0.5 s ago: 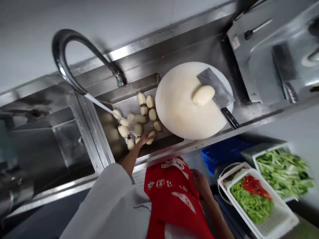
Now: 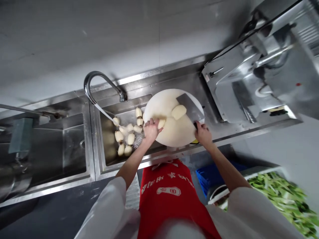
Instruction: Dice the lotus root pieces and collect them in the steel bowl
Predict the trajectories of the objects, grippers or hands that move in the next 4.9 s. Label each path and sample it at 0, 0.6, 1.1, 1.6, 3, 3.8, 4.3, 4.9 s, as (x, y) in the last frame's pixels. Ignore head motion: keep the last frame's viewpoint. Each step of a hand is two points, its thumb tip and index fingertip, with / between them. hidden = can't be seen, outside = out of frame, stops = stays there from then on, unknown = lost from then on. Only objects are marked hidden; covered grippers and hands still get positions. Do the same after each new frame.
steel cleaver with black handle: (191, 111) (177, 129) (169, 118) (170, 120) (205, 123) (197, 124) (195, 140) (177, 133)
plump peeled lotus root piece: (179, 112) (179, 112) (179, 112) (179, 112) (179, 112) (179, 112) (179, 112) (164, 124)
slender peeled lotus root piece: (159, 124) (160, 125) (162, 124) (156, 125) (159, 108) (159, 108) (159, 108) hidden
brown lotus root end trimming: hidden hidden hidden hidden hidden (143, 109) (164, 91) (165, 99)
left hand: (162, 129)/(158, 121) (163, 125)/(161, 121) (165, 124)/(162, 121) (157, 122)/(152, 122) (167, 115)/(164, 109) (145, 106)/(146, 108) (173, 97)/(169, 95) (167, 131)/(165, 116)
right hand: (197, 130)/(198, 121) (188, 144)/(187, 143) (176, 132)/(177, 132) (177, 129)/(178, 131) (204, 135)/(204, 139) (198, 140)/(202, 139) (197, 157)/(197, 156) (180, 147)/(180, 148)

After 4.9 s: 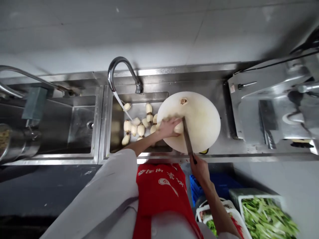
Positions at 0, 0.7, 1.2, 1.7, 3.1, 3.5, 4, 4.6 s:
steel cleaver with black handle: (188, 139) (192, 152) (193, 141) (193, 137) (172, 126) (169, 121) (172, 125) (184, 125)
long jointed lotus root: hidden hidden (140, 130) (161, 133) (161, 131) (161, 131) (164, 130) (172, 125)
right hand: (191, 156)/(189, 156) (191, 164)/(194, 167) (195, 154)/(195, 154) (199, 152)/(201, 150) (177, 139)/(179, 139) (175, 135)/(176, 134) (177, 138)/(179, 138) (189, 141)/(191, 142)

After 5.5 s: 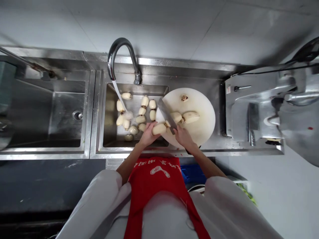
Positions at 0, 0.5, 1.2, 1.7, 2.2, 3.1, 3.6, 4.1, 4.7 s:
steel cleaver with black handle: (167, 116) (167, 119) (178, 122) (171, 122) (199, 125) (209, 147) (206, 148) (213, 151) (208, 152)
long jointed lotus root: (159, 129) (161, 127) (163, 127) (162, 128) (142, 111) hidden hidden hidden hidden
tapered lotus root segment: (191, 117) (191, 117) (191, 117) (191, 117) (191, 117) (191, 117) (177, 103) hidden hidden
brown lotus root end trimming: (184, 98) (184, 98) (184, 98) (184, 98) (184, 98) (184, 98) (184, 98) (190, 99) (184, 120)
left hand: (161, 134)/(159, 124) (162, 133)/(159, 125) (166, 131)/(161, 124) (165, 132)/(162, 125) (144, 112)/(139, 110) (175, 111)/(174, 105) (184, 113)/(186, 99) (189, 100)/(190, 92) (189, 129)/(194, 118)
right hand: (175, 130)/(176, 130) (173, 134)/(174, 134) (183, 136)/(184, 137) (176, 135)/(177, 135) (198, 140)/(199, 140) (206, 159)/(205, 161) (204, 162)/(203, 163) (208, 163)/(206, 162) (206, 163)/(204, 164)

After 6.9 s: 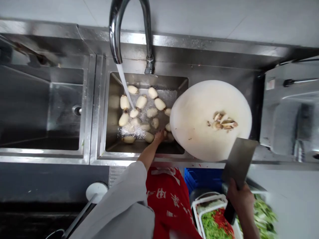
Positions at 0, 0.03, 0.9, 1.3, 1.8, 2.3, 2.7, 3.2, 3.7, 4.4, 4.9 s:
steel cleaver with black handle: (238, 169) (237, 169) (224, 145) (214, 129) (215, 134) (204, 120) (203, 121) (209, 123) (193, 121) (206, 131) (197, 133)
two-segment peeled lotus root: (166, 135) (167, 135) (191, 135) (190, 135) (200, 133) (194, 134) (187, 136) (187, 136) (186, 137) (182, 138) (179, 138)
left hand: (168, 139)/(165, 130) (168, 138)/(165, 130) (184, 147)/(183, 134) (182, 146)/(182, 133) (192, 142)/(191, 128) (190, 144)/(188, 125) (185, 146)/(183, 130) (184, 147)/(183, 131) (184, 146)/(184, 131) (187, 148)/(175, 132) (186, 147)/(172, 132)
right hand: (231, 180)/(232, 182) (231, 180)/(232, 182) (230, 171)/(229, 167) (221, 151)/(218, 150) (225, 163)/(223, 161) (210, 142)/(208, 141) (209, 144)/(207, 142) (215, 151)/(214, 146) (198, 142)/(197, 140) (213, 158)/(212, 154) (207, 154)/(206, 153)

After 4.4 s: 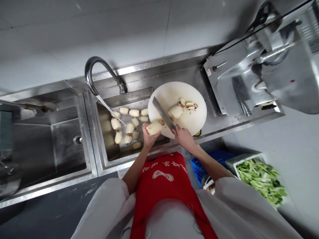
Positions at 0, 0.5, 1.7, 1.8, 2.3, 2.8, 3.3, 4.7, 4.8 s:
steel cleaver with black handle: (165, 116) (161, 120) (203, 124) (204, 125) (170, 127) (174, 121) (174, 119) (169, 120) (169, 121)
rounded lotus root segment: (175, 112) (175, 112) (179, 110) (174, 106) hidden hidden hidden hidden hidden
small peeled lotus root piece: hidden hidden hidden hidden (146, 140) (146, 136) (160, 118) stops
left hand: (160, 133)/(149, 125) (160, 133)/(149, 126) (184, 114)/(182, 104) (177, 110)/(174, 102) unknown
right hand: (174, 131)/(175, 130) (171, 130)/(172, 130) (202, 136)/(201, 138) (202, 138)/(202, 139) (177, 138)/(178, 138) (177, 134)/(180, 134) (180, 131)/(182, 131) (179, 134)/(181, 134) (178, 133)/(180, 134)

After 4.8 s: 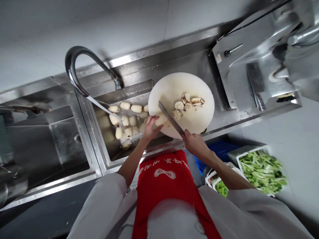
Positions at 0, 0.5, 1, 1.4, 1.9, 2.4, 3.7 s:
steel cleaver with black handle: (172, 121) (165, 112) (165, 111) (178, 113) (174, 120) (163, 108) (162, 110)
small peeled lotus root piece: (160, 120) (137, 139) hidden hidden hidden hidden hidden
thick lotus root with dark joints: hidden hidden hidden (147, 124) (159, 121) (159, 120) (153, 124)
left hand: (163, 125)/(159, 117) (142, 141)/(138, 137) unknown
right hand: (183, 135)/(185, 135) (172, 124)/(176, 124) (172, 124)/(175, 125) (185, 128)/(188, 128) (185, 136)/(187, 136) (173, 121)/(174, 121) (171, 126)/(174, 124)

